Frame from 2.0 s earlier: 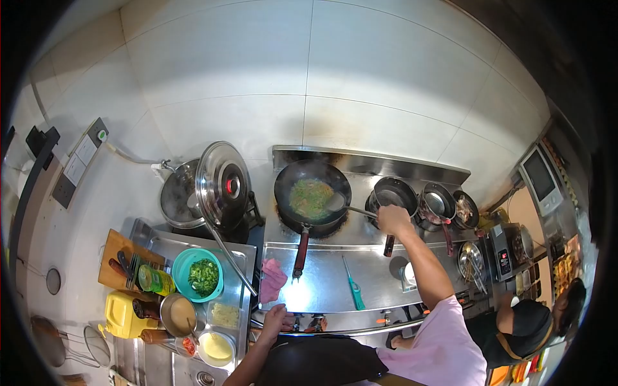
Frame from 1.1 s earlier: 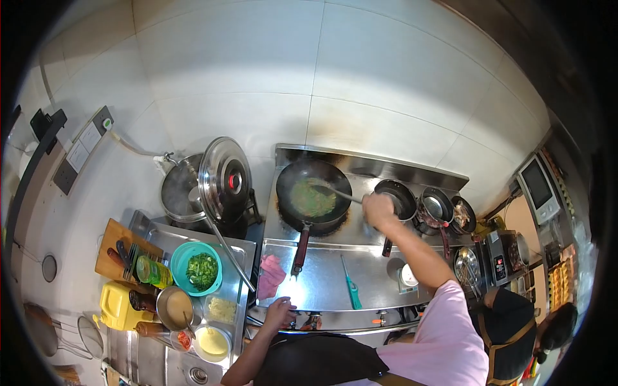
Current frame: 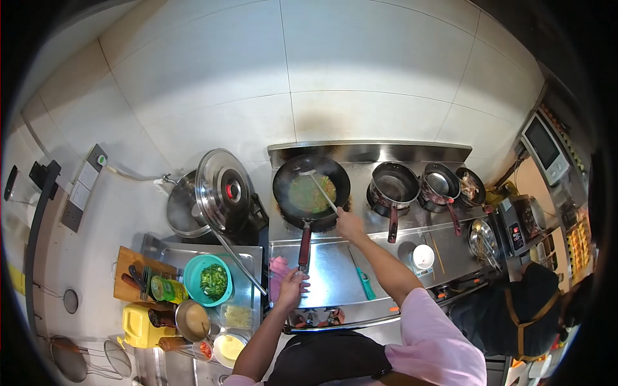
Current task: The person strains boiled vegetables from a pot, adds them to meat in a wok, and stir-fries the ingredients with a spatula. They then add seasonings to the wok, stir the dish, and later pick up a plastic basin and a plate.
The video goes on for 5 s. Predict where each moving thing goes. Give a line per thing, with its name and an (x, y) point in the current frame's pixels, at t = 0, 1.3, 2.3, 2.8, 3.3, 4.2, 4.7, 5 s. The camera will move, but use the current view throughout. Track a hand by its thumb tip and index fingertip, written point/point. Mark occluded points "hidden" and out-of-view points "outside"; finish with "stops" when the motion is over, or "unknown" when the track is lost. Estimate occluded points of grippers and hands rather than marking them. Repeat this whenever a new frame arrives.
long metal spatula: (324, 194) (332, 208) (332, 219) (333, 222) (327, 223) (337, 218) stops
brown sauce bottle with yellow cap: (162, 318) (162, 318) (162, 318) (162, 318) (162, 318) (170, 307) (276, 252) (289, 238)
left hand: (301, 273)/(299, 268) (302, 317)/(300, 313) (294, 318)/(294, 313) (293, 319)/(292, 312) (188, 322)/(190, 320) (156, 311)/(156, 302) (258, 250)/(265, 243) (276, 242)/(271, 226)
right hand: (339, 221)/(340, 215) (355, 236)/(351, 223) (343, 259)/(344, 246) (341, 264)/(344, 252) (339, 254)/(338, 246) (268, 281)/(264, 272) (319, 247)/(314, 247) (332, 233)/(320, 231)

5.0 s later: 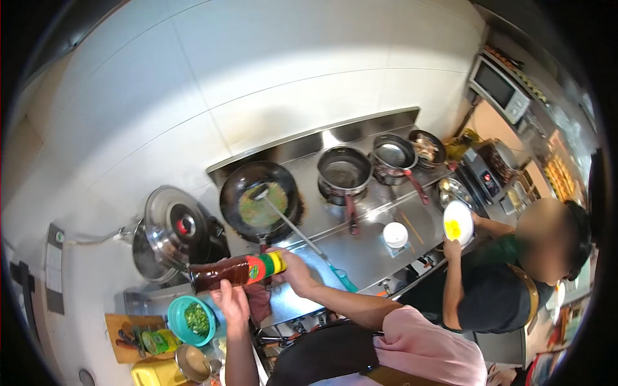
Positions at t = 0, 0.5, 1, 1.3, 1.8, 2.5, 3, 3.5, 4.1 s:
long metal spatula: (291, 225) (286, 216) (294, 197) (289, 205) (279, 227) (250, 238) (247, 251) (249, 254) (279, 217)
brown sauce bottle with yellow cap: (237, 271) (217, 208) (217, 161) (210, 172) (191, 269) (157, 368) (164, 367) stops
green and yellow seasoning bottle: (159, 342) (159, 342) (159, 342) (159, 342) (159, 342) (159, 342) (157, 341) (142, 326) (204, 240)
left hand: (223, 281)/(215, 265) (220, 204)/(210, 201) (223, 156)/(212, 154) (213, 166)/(201, 165) (176, 275)/(175, 267) (156, 365)/(152, 370) (166, 342)/(154, 351) (128, 336)/(129, 324) (199, 240)/(191, 233)
right hand: (282, 251)/(269, 251) (304, 241)/(300, 230) (313, 228)/(310, 217) (308, 232)/(305, 225) (238, 232)/(232, 246) (268, 254)/(265, 251) (277, 272)/(274, 263) (212, 319)/(207, 304) (297, 226)/(299, 216)

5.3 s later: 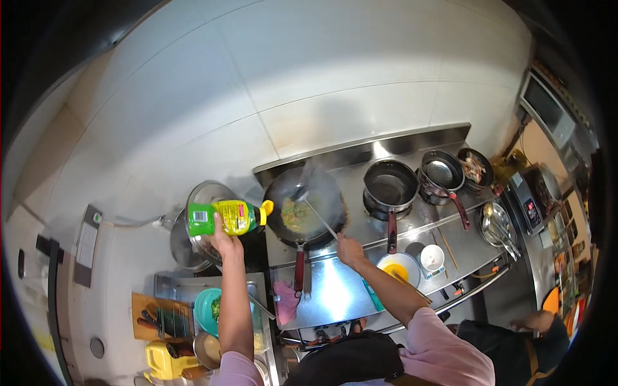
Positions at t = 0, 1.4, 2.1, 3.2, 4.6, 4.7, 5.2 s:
long metal spatula: (323, 220) (319, 234) (319, 247) (330, 216) (307, 218) (302, 214) (327, 199)
green and yellow seasoning bottle: (226, 217) (179, 324) stops
left hand: (217, 215)/(215, 210) (188, 324)/(174, 328) (240, 313)/(238, 307) (282, 322)/(280, 317) (291, 332)/(290, 327) (290, 331)/(289, 326) (292, 324)/(292, 320)
right hand: (338, 247)/(341, 238) (340, 254)/(342, 249) (351, 262)/(351, 255) (354, 221)/(356, 214) (322, 213)/(329, 214) (317, 208)/(326, 210) (344, 197)/(350, 194)

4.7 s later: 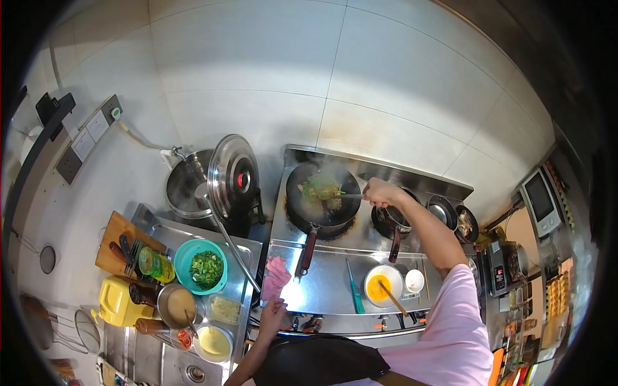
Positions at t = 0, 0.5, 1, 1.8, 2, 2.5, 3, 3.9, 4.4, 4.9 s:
long metal spatula: (351, 196) (368, 194) (350, 207) (343, 202) (351, 207) (353, 207) (338, 197) (356, 210) (342, 201) (345, 213)
left hand: (284, 307)/(283, 302) (288, 301)/(288, 296) (318, 248)/(315, 251) (322, 254)/(316, 256) stops
right hand: (364, 196)/(370, 201) (382, 198)/(386, 198) (368, 221)/(365, 211) (359, 218)/(356, 212) (384, 218)/(376, 212) (376, 208)/(377, 207) (359, 200)/(363, 202) (375, 230)/(371, 223) (360, 223)/(355, 211) (352, 239)/(353, 227)

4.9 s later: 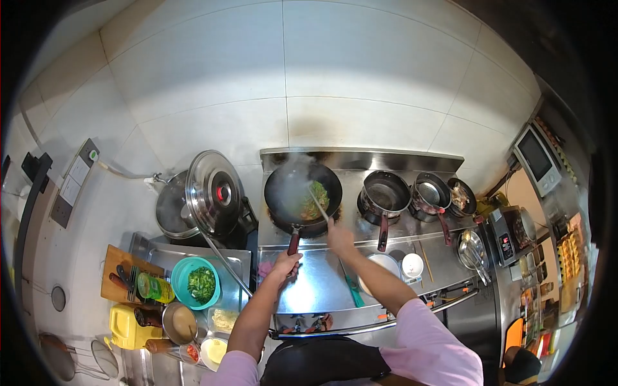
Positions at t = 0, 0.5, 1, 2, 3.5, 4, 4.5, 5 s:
long metal spatula: (322, 209) (319, 215) (330, 225) (327, 219) (321, 225) (326, 218) (318, 214) (327, 229)
left hand: (303, 255)/(299, 257) (302, 255)/(298, 257) (304, 255)/(300, 257) (303, 254)/(299, 257) (278, 310)/(285, 311) (280, 318)/(284, 320) (280, 321)/(284, 321) (274, 322)/(278, 322)
right hand: (333, 235)/(333, 222) (335, 237)/(336, 227) (339, 250)/(339, 242) (351, 241)/(344, 231) (343, 237)/(340, 233) (343, 238)/(343, 229) (330, 234)/(331, 226) (338, 256)/(338, 248)

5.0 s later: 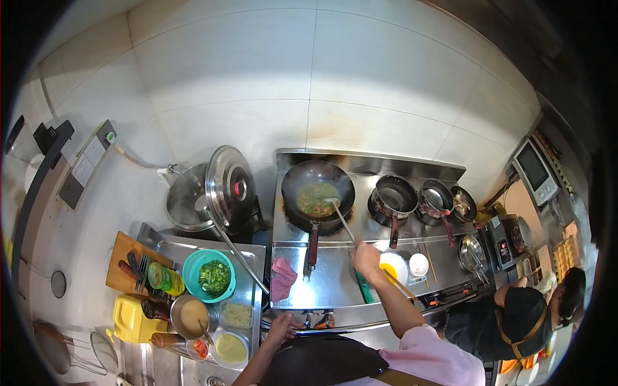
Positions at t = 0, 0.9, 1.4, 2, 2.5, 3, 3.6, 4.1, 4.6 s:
long metal spatula: (346, 225) (335, 234) stops
white bowl of eggs with chopsticks: (388, 271) (388, 271) (388, 271) (388, 271) (388, 271) (388, 271) (388, 271) (390, 270) (395, 254)
left hand: (291, 315)/(294, 316) (306, 326)/(309, 330) unknown
right hand: (356, 250)/(356, 242) (353, 295)/(353, 297) unknown

